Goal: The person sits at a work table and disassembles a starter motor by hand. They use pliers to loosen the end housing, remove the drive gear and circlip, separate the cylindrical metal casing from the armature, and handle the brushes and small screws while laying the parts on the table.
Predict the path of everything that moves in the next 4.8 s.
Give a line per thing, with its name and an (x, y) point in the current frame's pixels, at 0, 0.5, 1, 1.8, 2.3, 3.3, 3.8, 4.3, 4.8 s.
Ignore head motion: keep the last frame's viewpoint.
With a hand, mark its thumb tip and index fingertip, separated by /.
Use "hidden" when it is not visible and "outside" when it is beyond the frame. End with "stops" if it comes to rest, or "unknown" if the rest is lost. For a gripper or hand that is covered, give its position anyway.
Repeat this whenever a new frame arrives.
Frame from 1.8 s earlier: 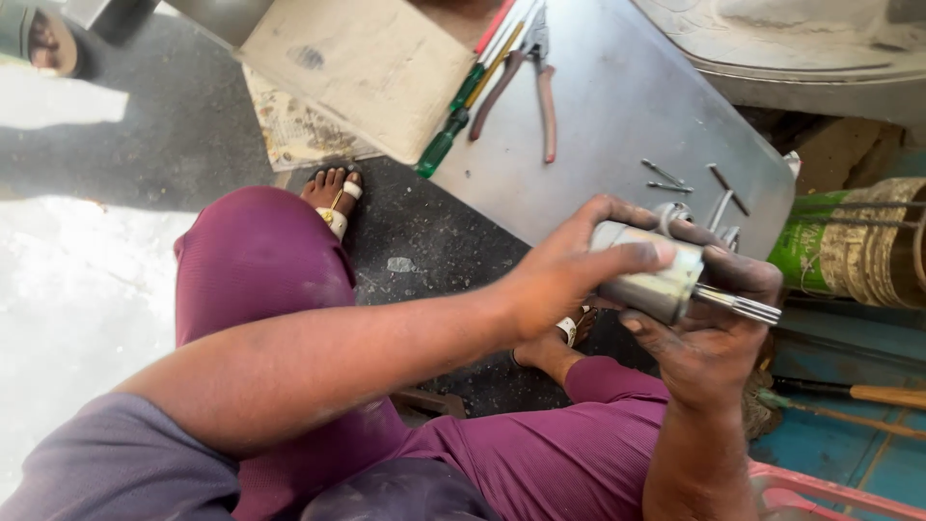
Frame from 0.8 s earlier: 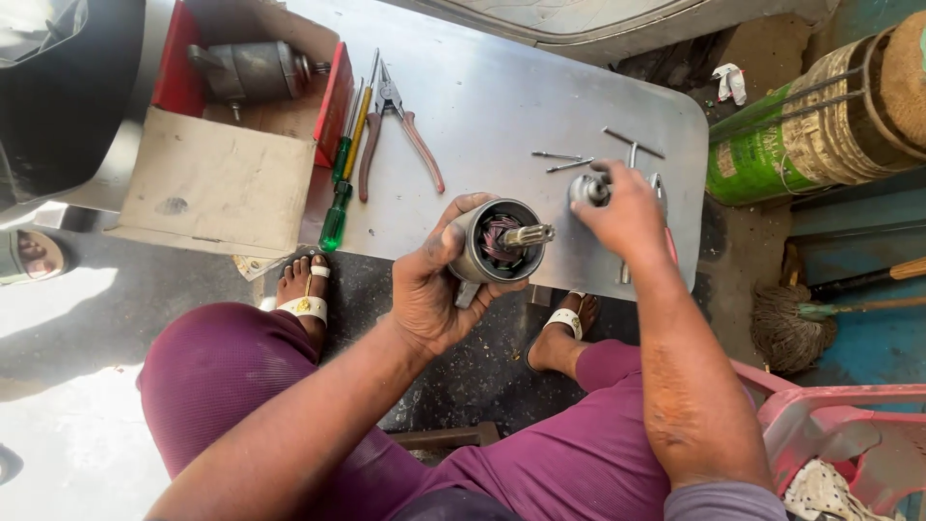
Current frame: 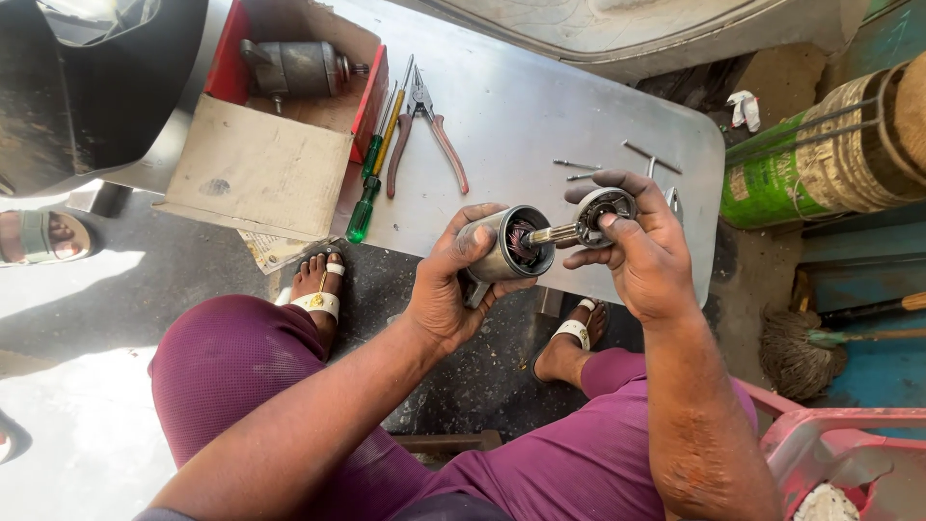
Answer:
cylindrical starter motor casing with armature shaft: (509, 243) (515, 236) (505, 232) (516, 239) (517, 240) (510, 233) (509, 229) stops
round metal motor end cap: (605, 216) (581, 214) (564, 213) (555, 205) (552, 200) (547, 187) (538, 172) stops
left hand: (480, 227)/(502, 211) (481, 222)/(500, 204) (473, 219)/(494, 196) (492, 228)/(502, 204) (492, 230)/(501, 206) (485, 223)/(492, 197) (483, 218)/(489, 197) (480, 215)/(487, 193) (478, 213)/(486, 189)
right hand: (610, 216)/(601, 177) (553, 234)/(546, 206) (563, 236)/(572, 218) (552, 231)/(557, 216) (538, 228)/(550, 207) (536, 200)/(551, 171) (529, 188)/(540, 146) (535, 190)/(542, 157) (537, 186)/(547, 172)

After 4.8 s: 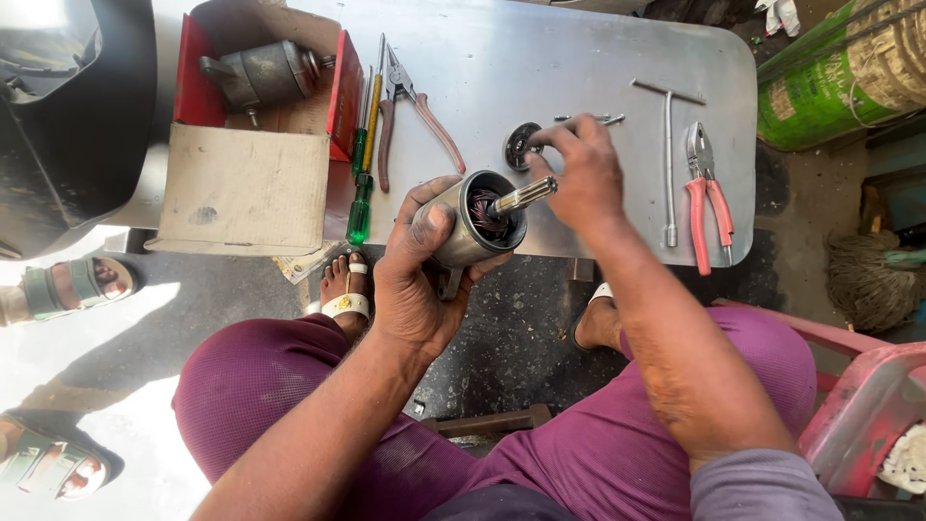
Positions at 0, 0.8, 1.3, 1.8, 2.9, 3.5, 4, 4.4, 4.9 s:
cylindrical starter motor casing with armature shaft: (480, 216) (491, 213) (496, 212) (488, 210) (470, 180) (479, 202) (416, 225) stops
round metal motor end cap: (525, 148) (514, 126) (514, 132) (515, 134) (518, 134) (512, 139) (514, 135) (487, 193) (496, 201)
left hand: (434, 215)/(454, 182) (443, 212)/(456, 185) (447, 208)/(459, 182) (442, 207)/(450, 182) (489, 195)/(443, 155) (491, 223)/(471, 163) (502, 186)/(459, 125) (449, 155)/(507, 150) (466, 171)/(506, 169)
right hand: (527, 162)/(536, 144) (506, 146)/(525, 118) (510, 152)/(521, 137) (514, 149)/(522, 119) (517, 150)/(525, 120) (512, 155)/(519, 121) (523, 144)/(528, 118) (497, 204)/(503, 165) (498, 215)/(498, 184)

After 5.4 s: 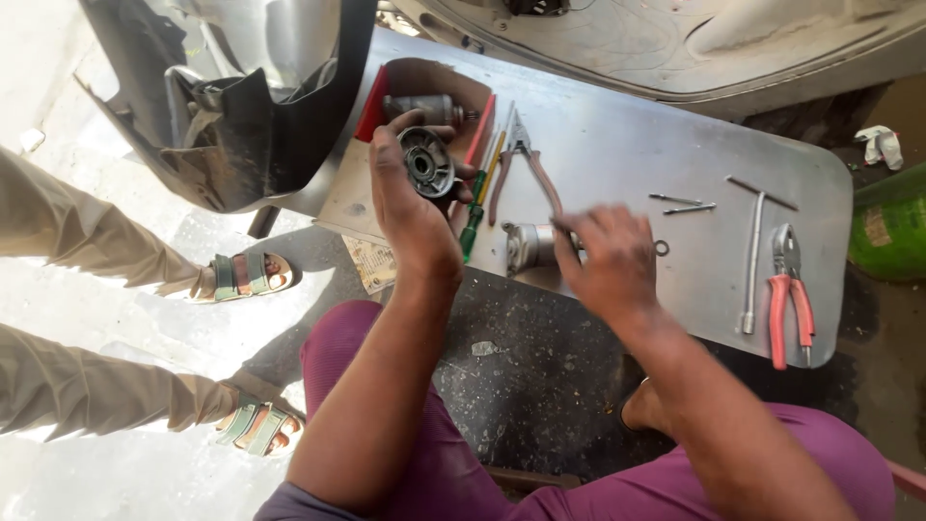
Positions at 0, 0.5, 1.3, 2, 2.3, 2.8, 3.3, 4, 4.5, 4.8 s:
round metal motor end cap: (425, 162) (458, 168) (495, 186) (538, 234) (536, 244) (544, 242) (549, 245) (552, 236) (608, 301) (630, 283)
green-handled screwdriver with steel shaft: (483, 171) (505, 155) (560, 131) (559, 204) (558, 238) (580, 241) hidden hidden hidden hidden
thin silver shim washer: hidden hidden hidden hidden hidden hidden (547, 244) (623, 248) (749, 240) (769, 250)
left hand: (381, 142)/(422, 116) (385, 134)/(435, 119) (411, 138)/(482, 143) (524, 201)/(566, 204) (525, 202)/(566, 217) (520, 193)/(561, 217) (525, 198)/(573, 219) (542, 198)/(587, 216) (637, 276)/(633, 291) (660, 274)/(654, 269)
right hand: (561, 232)/(562, 221) (503, 179)/(521, 125) (572, 93)/(579, 62) (571, 238)/(567, 217) (571, 249)/(568, 231) (546, 260)/(559, 214) (550, 262)/(568, 230) (644, 256)/(652, 232) (755, 256)/(770, 242) (785, 264)/(801, 253)

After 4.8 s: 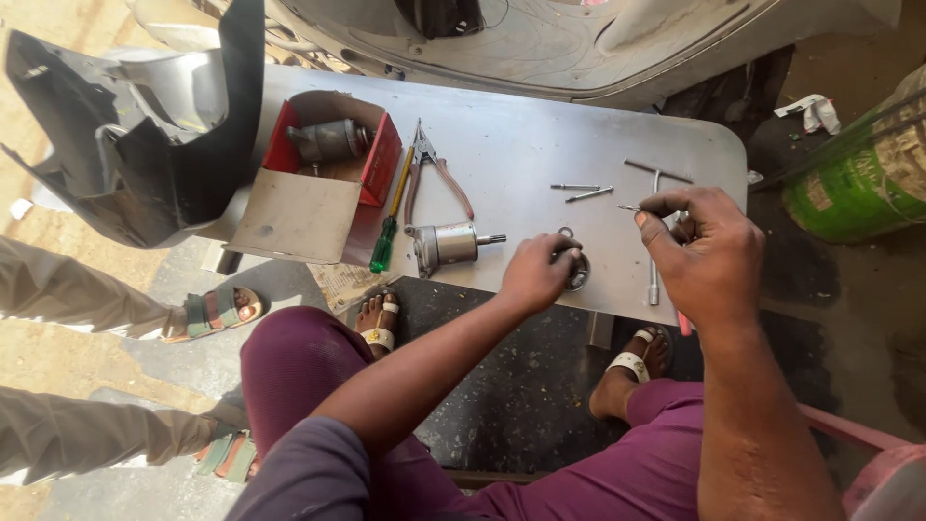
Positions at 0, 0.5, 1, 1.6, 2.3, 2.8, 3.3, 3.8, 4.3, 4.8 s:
cylindrical starter motor casing with armature shaft: (447, 245) (473, 244) (470, 230) (391, 210) (368, 204) (376, 207) stops
green-handled screwdriver with steel shaft: hidden (681, 251) (630, 231) hidden hidden hidden hidden hidden hidden hidden
thin silver shim washer: (629, 207) (625, 227) (600, 226) (595, 227) (597, 232) (591, 231) (588, 227) hidden hidden hidden
left hand: (576, 252)/(575, 248) (483, 283)/(471, 217) (486, 267)/(476, 208) (439, 240)/(429, 195) (423, 241)/(412, 186) (423, 246)/(414, 192) stops
right hand: (645, 218)/(654, 205) (638, 235)/(643, 221) (610, 231)/(615, 219) (599, 222)/(604, 209) (601, 228)/(611, 216) (600, 227)/(609, 215) (587, 219)/(595, 209) (540, 233)/(550, 204) (551, 234)/(562, 196) (563, 225)/(573, 196)

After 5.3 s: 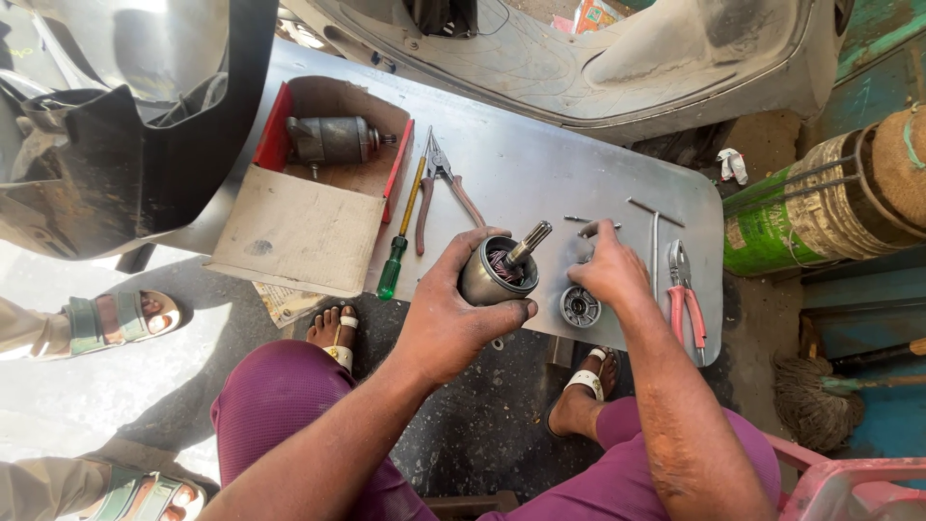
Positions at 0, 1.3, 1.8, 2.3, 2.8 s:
cylindrical starter motor casing with armature shaft: (499, 271) (526, 294) (530, 297) (516, 280) (523, 288)
green-handled screwdriver with steel shaft: hidden (649, 329) (630, 336) hidden hidden
left hand: (529, 315)/(505, 239) (545, 344)/(542, 257) (545, 346)/(544, 257) (535, 330)/(529, 245) (543, 336)/(536, 247)
right hand: (575, 273)/(591, 233) (591, 300)/(599, 266) (567, 310)/(563, 274) (626, 251)/(634, 237) (607, 330)/(611, 300)

